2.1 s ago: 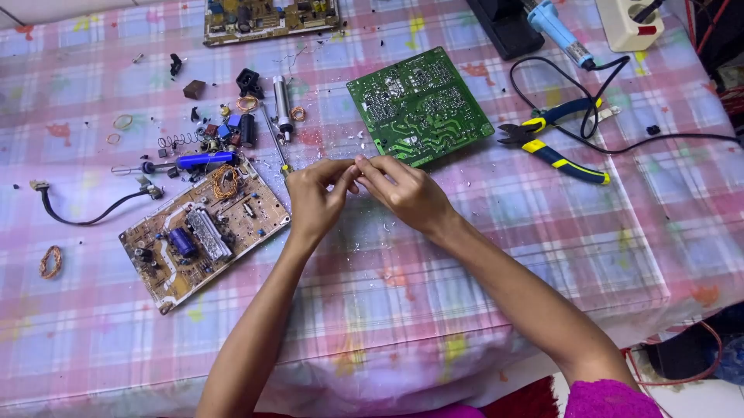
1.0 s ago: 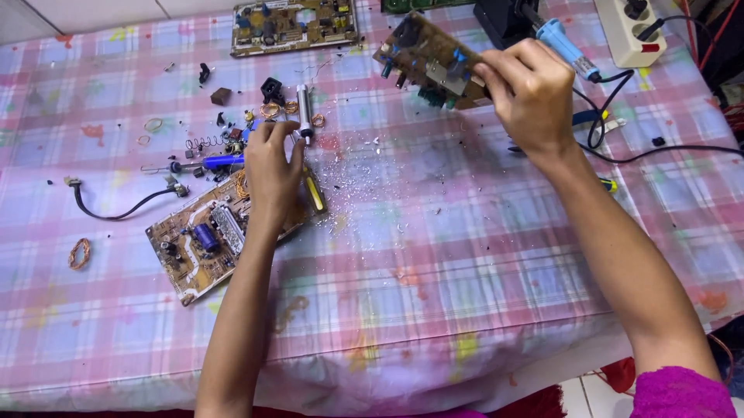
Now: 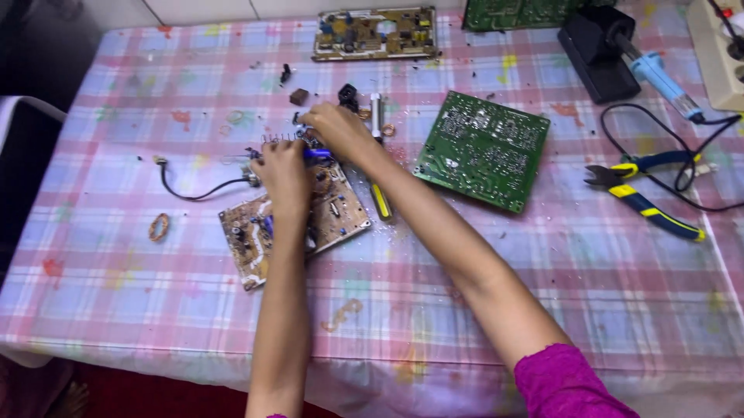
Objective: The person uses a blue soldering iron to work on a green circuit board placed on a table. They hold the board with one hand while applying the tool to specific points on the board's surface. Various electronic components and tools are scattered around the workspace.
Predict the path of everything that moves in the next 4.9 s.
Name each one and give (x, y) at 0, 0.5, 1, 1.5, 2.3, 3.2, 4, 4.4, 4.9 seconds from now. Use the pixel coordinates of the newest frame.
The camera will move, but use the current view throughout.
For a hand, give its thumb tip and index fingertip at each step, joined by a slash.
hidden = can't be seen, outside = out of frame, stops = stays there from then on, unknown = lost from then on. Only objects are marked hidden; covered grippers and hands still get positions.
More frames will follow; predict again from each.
blue desoldering pump plunger: (312, 153) (292, 129) (253, 119) (375, 135) (466, 156) (521, 146) (534, 139) (554, 130) (641, 107)
left hand: (302, 166)/(305, 152) (278, 131)/(286, 120) (270, 119)/(242, 110) (382, 138)/(377, 124) (458, 178)/(447, 145) (486, 220)/(491, 231) (482, 208)/(484, 223) (473, 201)/(474, 198) (485, 170)/(489, 153)
right hand: (314, 132)/(312, 128) (326, 138)/(325, 133) (309, 125)/(310, 116) (534, 134)/(528, 124) (478, 174)/(458, 195) (537, 142)/(510, 117) (532, 150)/(521, 127) (554, 136)/(549, 115) (643, 101)/(720, 81)

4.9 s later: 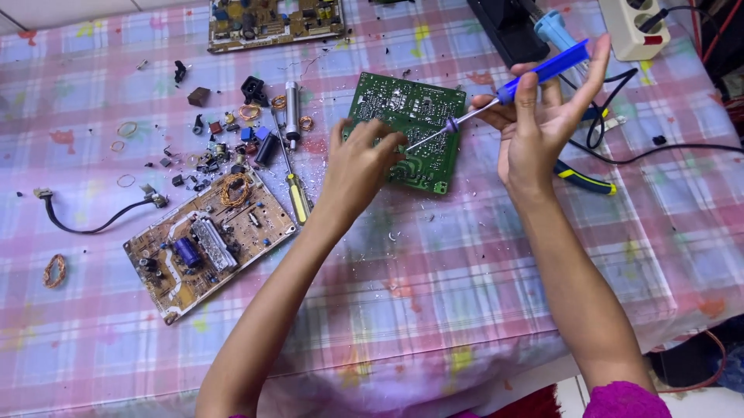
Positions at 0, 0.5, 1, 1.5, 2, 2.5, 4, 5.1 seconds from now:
blue desoldering pump plunger: (532, 78) (518, 93) (407, 110) (393, 117) (423, 118) (433, 118) (434, 113) (440, 122)
metal spring: hidden (385, 172) (385, 178) (383, 184) (365, 202) (369, 200) (363, 199) (358, 241)
left hand: (402, 157)/(402, 140) (394, 183)/(387, 167) (395, 188)/(385, 172) (396, 192)/(383, 177) (397, 190)/(387, 172) (398, 193)/(393, 174) (391, 184)/(384, 167) (383, 176)/(397, 185)
right hand: (529, 73)/(602, 42) (492, 107)/(610, 53) (386, 138)/(426, 58) (379, 147)/(394, 75) (410, 133)/(441, 54) (421, 132)/(444, 61) (420, 123)/(458, 54) (452, 89)/(454, 86)

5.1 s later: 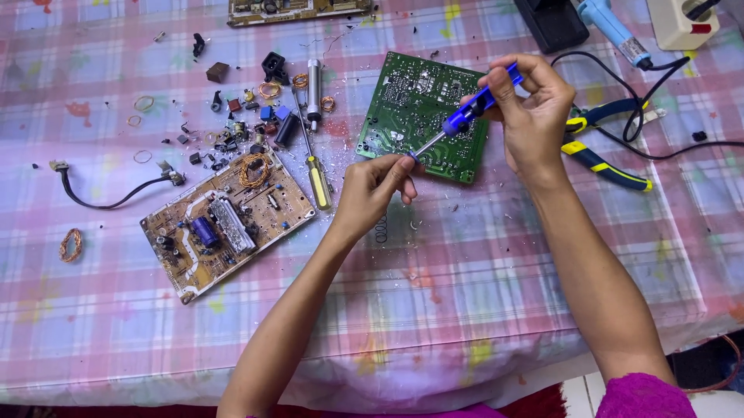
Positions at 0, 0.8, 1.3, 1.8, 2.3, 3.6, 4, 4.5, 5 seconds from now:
blue desoldering pump plunger: (477, 104) (497, 80) (486, 84) (463, 97) (455, 112) (482, 82) (458, 113) (424, 131) (433, 123)
metal spring: (381, 228) (381, 232) (372, 233) (372, 236) (374, 235) (417, 185) (403, 172) (400, 183) (401, 179)
left hand: (412, 161)/(424, 172) (403, 157)/(412, 164) (398, 154)/(404, 167) (402, 157)/(408, 169) (398, 156)/(404, 171) (416, 172)/(412, 160) (425, 182)/(390, 132) (426, 176)/(388, 136) (422, 174)/(393, 142)
right hand: (494, 69)/(494, 67) (496, 78)/(526, 13) (472, 97)/(530, 18) (441, 116)/(498, 33) (455, 105)/(494, 46) (462, 100)/(526, 24) (431, 152)/(490, 58) (408, 168)/(426, 83) (411, 160)/(440, 76)

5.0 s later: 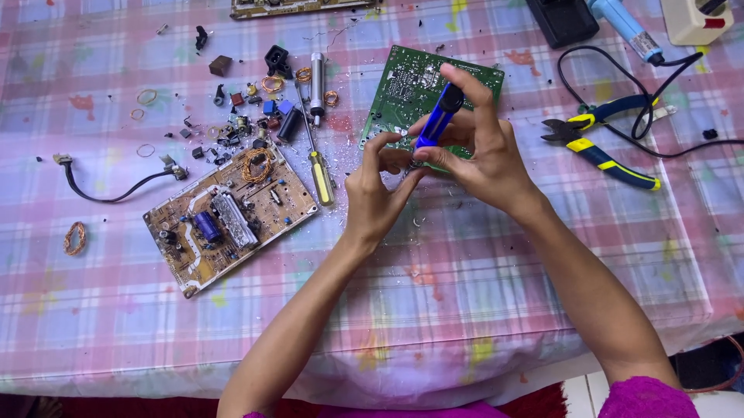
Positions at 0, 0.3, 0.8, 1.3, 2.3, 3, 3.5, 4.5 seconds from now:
blue desoldering pump plunger: (438, 120) (452, 109) (453, 106) (483, 88) (543, 62) (534, 63) (499, 80) (568, 53)
silver desoldering pump barrel: (317, 85) (317, 85) (317, 85) (317, 85) (327, 49) (382, 139) (387, 139) hidden
metal spring: (405, 175) (397, 183) (389, 180) hidden hidden hidden hidden hidden
left hand: (426, 170)/(397, 138) (426, 167)/(412, 152) (419, 162)/(410, 145) (422, 160)/(396, 133) (323, 72)/(325, 57) (388, 147)/(384, 120) (395, 149)/(391, 126) (383, 163)/(383, 171)
right hand: (415, 157)/(446, 71) (427, 142)/(466, 55) (435, 128)/(477, 57) (460, 103)/(519, 43) (522, 69)/(590, 31) (519, 73)/(584, 27) (481, 91)/(545, 41) (550, 60)/(630, 31)

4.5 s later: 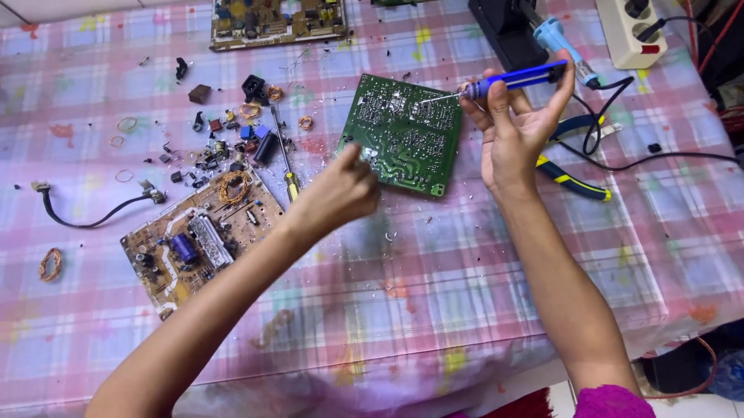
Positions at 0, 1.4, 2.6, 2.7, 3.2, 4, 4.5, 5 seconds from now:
blue desoldering pump plunger: (511, 80) (465, 103) (421, 129) (420, 129) (412, 137) (402, 149) (401, 147) (398, 155)
silver desoldering pump barrel: hidden (352, 157) (362, 162) (362, 161) (361, 164) (360, 174) (356, 173) (353, 177)
left hand: (353, 181)/(353, 189) (361, 165)/(356, 144) (371, 168)/(366, 149) (370, 169)/(365, 152) (368, 172)/(365, 152) (374, 178)/(366, 155) (369, 179)/(366, 157) (368, 182)/(365, 162)
right hand: (494, 87)/(564, 61) (440, 117)/(512, 67) (400, 147)/(448, 97) (399, 147)/(446, 97) (389, 154)/(435, 111) (378, 169)/(425, 113) (399, 145)/(415, 126) (390, 157)/(409, 139)

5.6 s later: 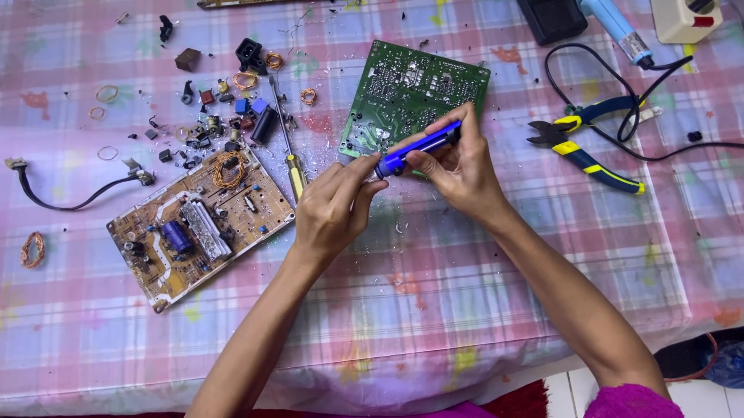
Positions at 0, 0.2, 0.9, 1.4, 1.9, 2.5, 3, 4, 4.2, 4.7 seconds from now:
blue desoldering pump plunger: (416, 149) (418, 152) (418, 157) (423, 153) (425, 151) (430, 177) (422, 199) (418, 216) (419, 217) (426, 210)
silver desoldering pump barrel: (371, 175) (372, 179) (376, 181) (371, 173) (371, 173) (385, 183) (397, 202) (400, 222) stops
left hand: (384, 177)/(382, 157) (385, 179)/(383, 154) (387, 182)/(387, 156) (389, 179)/(383, 152) (385, 183)/(374, 161) (393, 193)/(373, 181) (407, 213)/(386, 197) (405, 232)/(390, 216) (407, 236)/(392, 216) (400, 224)/(389, 208)
right hand: (406, 154)/(429, 132) (411, 156)/(433, 134) (402, 159)/(426, 139) (413, 156)/(437, 135) (418, 155)/(443, 133) (428, 181)/(420, 168) (423, 207)/(413, 182) (422, 220)/(409, 200) (425, 223)/(406, 202) (408, 211)/(430, 230)

